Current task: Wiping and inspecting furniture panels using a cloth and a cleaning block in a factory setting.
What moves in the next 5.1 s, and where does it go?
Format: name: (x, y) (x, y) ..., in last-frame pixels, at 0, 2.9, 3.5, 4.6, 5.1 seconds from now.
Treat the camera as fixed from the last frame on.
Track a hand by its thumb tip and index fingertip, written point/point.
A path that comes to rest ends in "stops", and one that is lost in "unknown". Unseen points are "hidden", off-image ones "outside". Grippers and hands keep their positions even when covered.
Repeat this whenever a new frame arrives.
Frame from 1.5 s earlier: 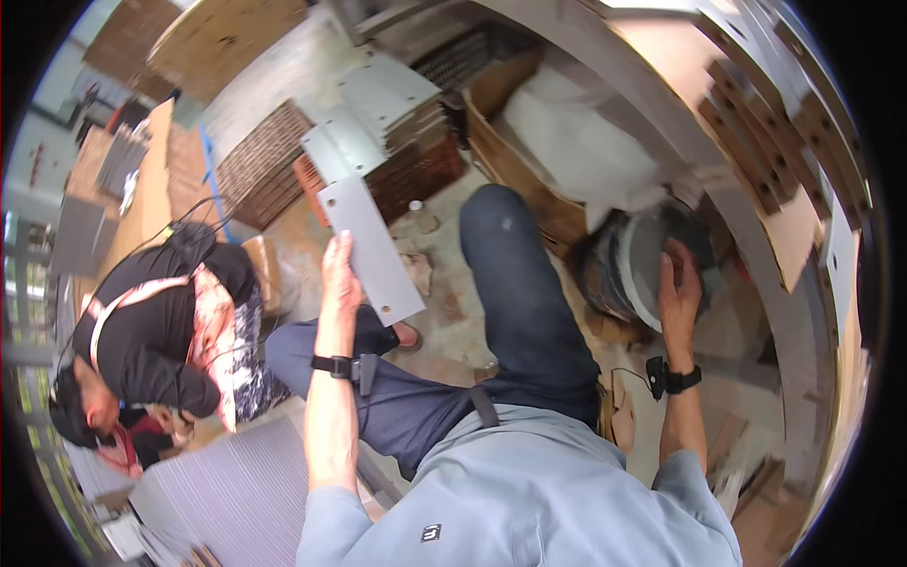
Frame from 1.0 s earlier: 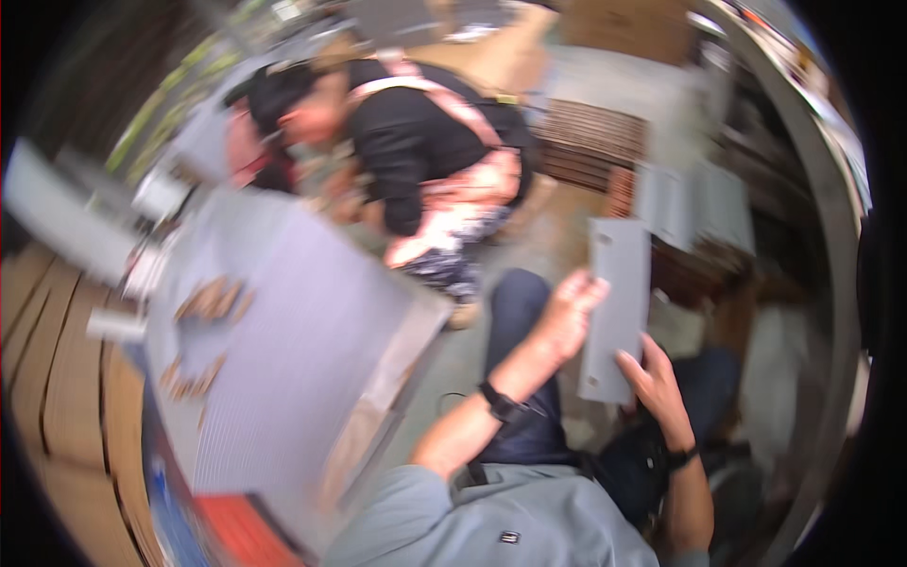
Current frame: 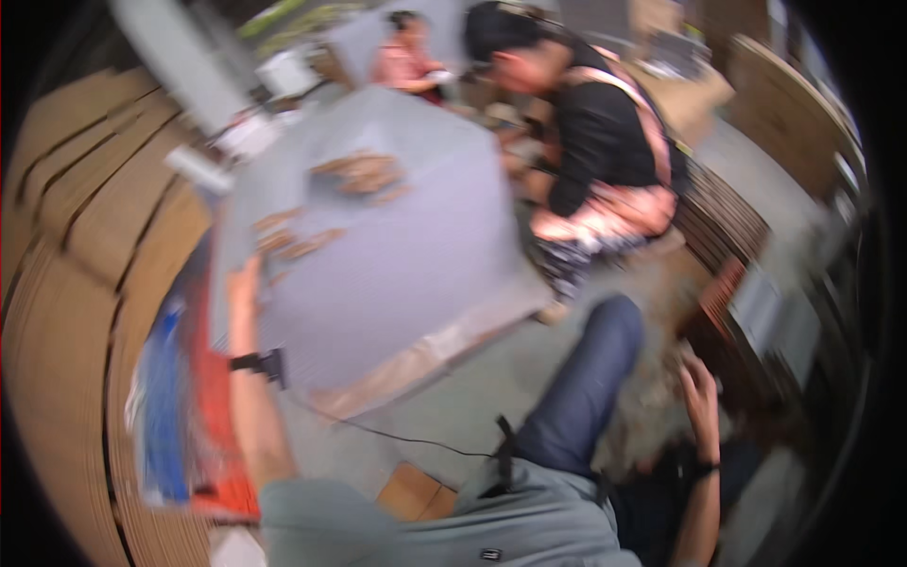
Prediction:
off-white wiping cloth: (677, 369) (774, 480) (782, 469) (773, 366) (778, 367)
narrow gray panel with two holes: (772, 327) (772, 327) (772, 327) (759, 311) (765, 311)
left hand: (261, 255)/(255, 258) (742, 290)/(744, 287) (749, 296)/(751, 295) (732, 329)/(721, 334) (738, 330)/(729, 333)
right hand: (684, 372)/(685, 360) (755, 512)/(757, 513) (771, 493)/(775, 492) (773, 362)/(774, 356) (782, 364)/(785, 363)

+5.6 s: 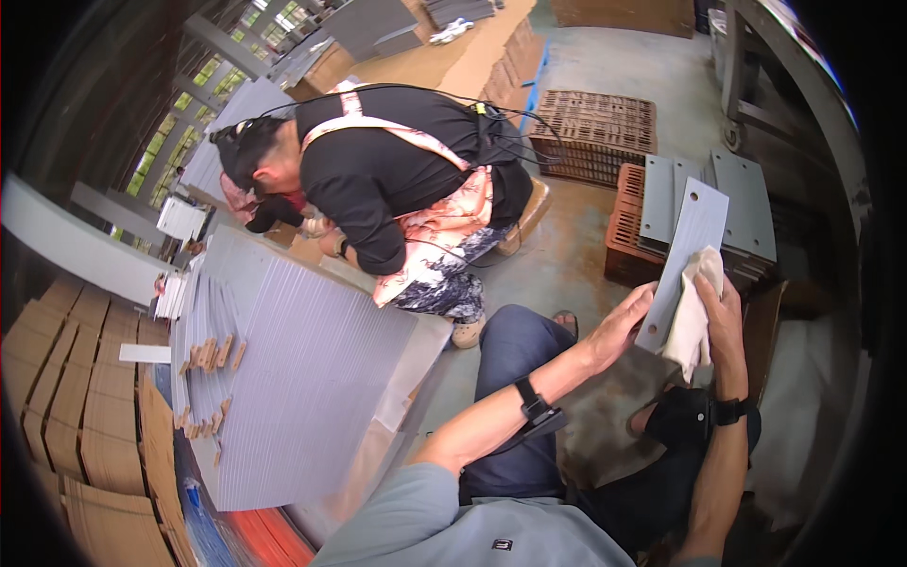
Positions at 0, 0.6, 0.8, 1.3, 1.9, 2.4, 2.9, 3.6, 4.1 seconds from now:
off-white wiping cloth: (694, 312) (681, 319) (708, 312) (716, 275) (613, 380) (643, 375) (664, 321) (678, 349) (687, 288)
narrow gray panel with two holes: (682, 265) (650, 287) (648, 293) (666, 353) (627, 301) (627, 287) (635, 282) (615, 276) (642, 340)
left hand: (655, 295)/(668, 294) (625, 267)/(655, 272) (624, 267)/(666, 278) (648, 322)/(678, 355) (607, 274)/(647, 288) (601, 267)/(643, 272) (608, 259)/(649, 265) (602, 267)/(621, 263) (632, 340)/(651, 359)
right hand: (702, 279)/(694, 272) (704, 291)/(709, 275) (719, 294)/(730, 270) (724, 263)/(728, 266) (622, 375)/(625, 363) (642, 371)/(653, 352) (663, 327)/(674, 309) (672, 354)/(681, 341) (690, 272)/(701, 253)

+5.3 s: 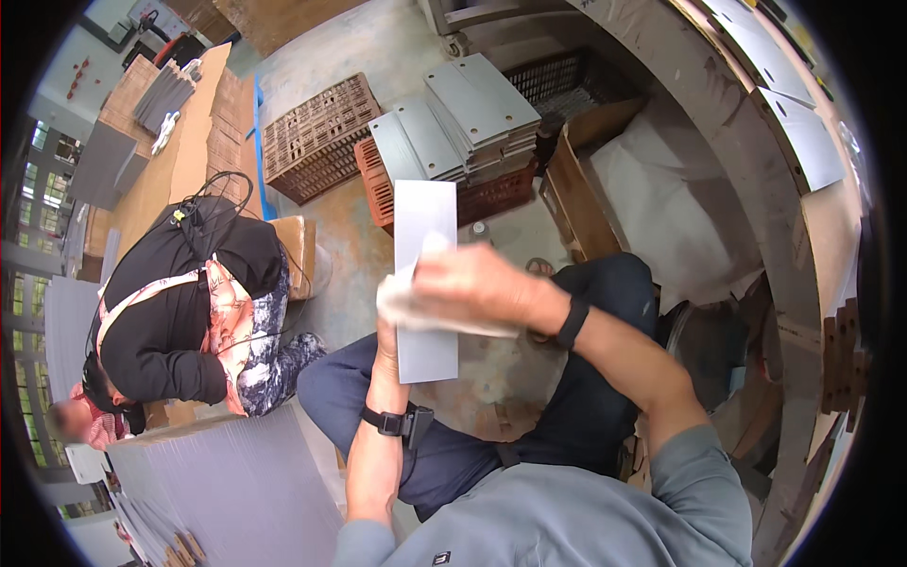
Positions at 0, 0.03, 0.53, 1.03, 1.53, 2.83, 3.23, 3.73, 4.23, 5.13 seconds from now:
off-white wiping cloth: (425, 308) (417, 317) (483, 189) (476, 215) (418, 334) (474, 321) (485, 318) (483, 322) (467, 314) (492, 246)
narrow gray panel with two holes: (427, 279) (427, 281) (433, 286) (434, 292) (415, 285) outside outside outside hidden hidden
left hand: (386, 279)/(435, 277) (388, 280)/(436, 278) (387, 289)/(454, 276) (392, 298)/(456, 283) (376, 280)/(427, 263) outside outside outside (290, 448)/(278, 438) (399, 196)/(402, 201)
right hand: (436, 297)/(427, 287) (436, 305)/(427, 295) (488, 167)/(506, 157) (480, 191)/(496, 173) (435, 330)/(435, 320) (456, 323)/(455, 303) (466, 320)/(465, 298) (464, 327)/(466, 305) (450, 310)/(457, 294) (474, 231)/(484, 221)

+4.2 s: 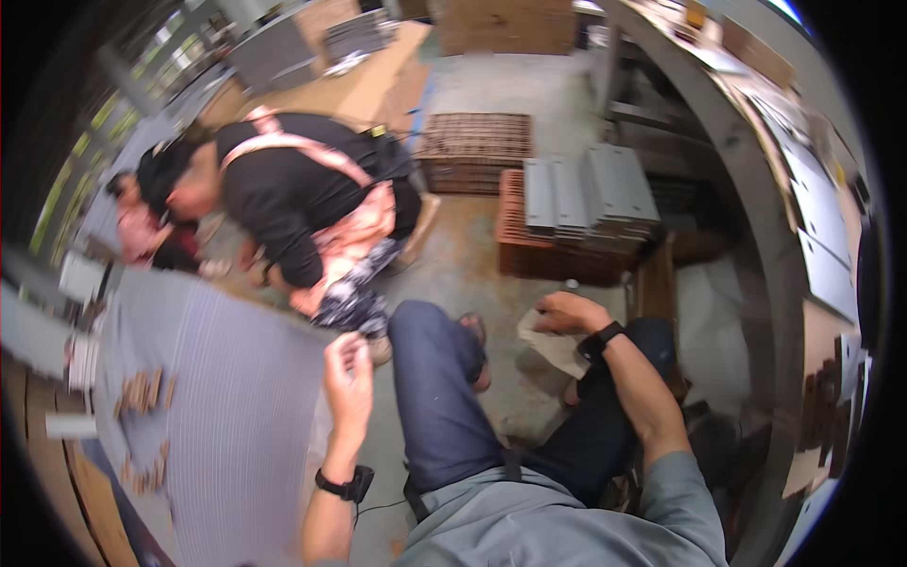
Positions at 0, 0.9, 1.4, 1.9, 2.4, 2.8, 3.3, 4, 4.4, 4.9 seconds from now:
off-white wiping cloth: (550, 340) (599, 295) (589, 282) (568, 307) (567, 339) (614, 267) (646, 243) (514, 367) (556, 364) (558, 290)
narrow gray panel with two holes: (539, 193) (549, 202) (553, 225) (553, 246) (551, 246) (564, 260) (585, 312) (553, 266) (540, 260) (515, 261)
left hand: (360, 353)/(352, 340) (531, 230)/(531, 236) (532, 247)/(529, 254) (535, 274)/(535, 278) (527, 247)/(552, 252) (537, 254)/(567, 266) (558, 296)/(584, 320) (523, 256)/(560, 269) (514, 260)/(536, 265) (515, 278)/(533, 270)
right hand: (540, 329)/(550, 321) (593, 278)/(600, 276) (592, 254)/(601, 257) (566, 274)/(568, 286) (561, 295)/(552, 299) (610, 279)/(614, 264) (655, 229)/(660, 221) (521, 386)/(516, 374) (557, 379)/(550, 371) (565, 321)/(570, 304)

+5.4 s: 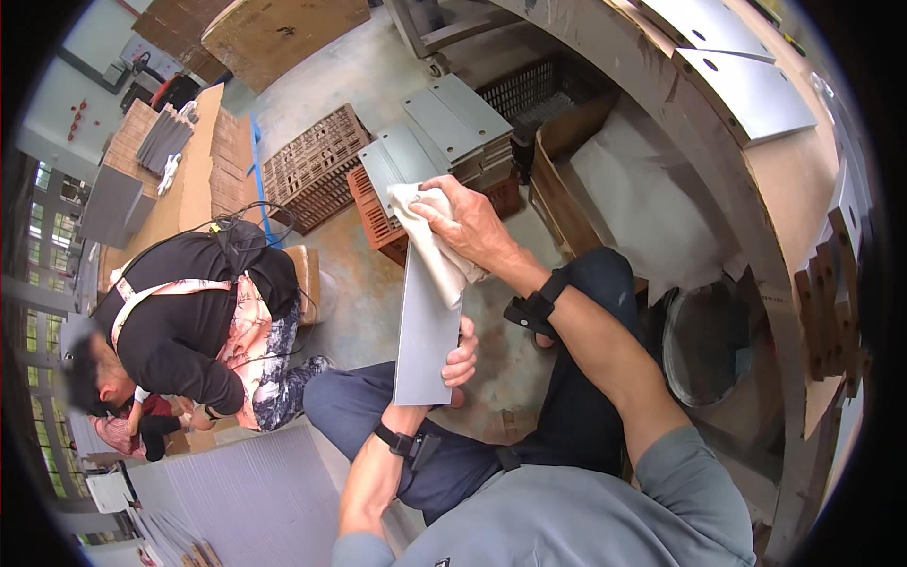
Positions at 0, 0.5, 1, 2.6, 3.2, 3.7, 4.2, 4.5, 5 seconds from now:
off-white wiping cloth: (432, 241) (446, 236) (492, 349) (402, 294) (328, 263) (401, 421) (409, 386) (355, 332) (406, 316)
narrow gray panel with two holes: (429, 312) (440, 304) (390, 293) (396, 321) (352, 396) (289, 407) (358, 394) (399, 388) outside
left hand: (431, 322)/(467, 332) (411, 316)/(458, 306) (361, 301)/(404, 278) (364, 321)/(400, 296) (325, 397)/(366, 377) (301, 410)/(275, 406) (332, 393)/(345, 386) (371, 384)/(377, 384) outside
right hand: (419, 210)/(428, 184) (441, 218)/(443, 198) (473, 359)/(467, 344) (416, 348)/(412, 335) (342, 293)/(340, 276) (396, 435)/(398, 432) (395, 384)/(393, 375) (374, 365)/(362, 359) (386, 272)/(392, 274)

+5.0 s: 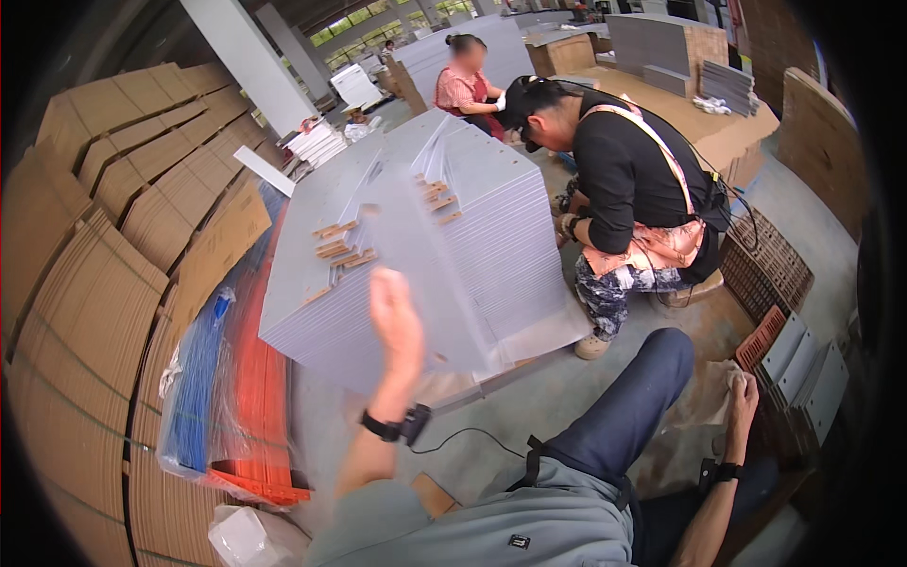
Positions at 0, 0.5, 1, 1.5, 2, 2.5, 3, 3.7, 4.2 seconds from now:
off-white wiping cloth: (704, 400) (698, 414) (688, 440) (725, 402) (766, 403) (793, 405) (770, 441) (762, 424) (758, 420)
narrow gray panel with two holes: (422, 283) (303, 264) (311, 262) hidden hidden hidden hidden hidden hidden
left hand: (388, 278)/(396, 283) (281, 257)/(284, 256) (318, 290)/(298, 278) (468, 448)/(470, 426) (243, 473)/(238, 470) (669, 361)/(674, 350) (462, 493)/(448, 513) (424, 502)/(419, 518) (403, 492)/(402, 505)
right hand: (739, 375)/(734, 379) (724, 388)/(721, 393) (723, 404)/(723, 408) (760, 385)/(757, 387) (783, 387)/(787, 384) (819, 399)/(819, 397) (805, 428)/(803, 427) (795, 409)/(792, 410) (793, 406)/(790, 407)

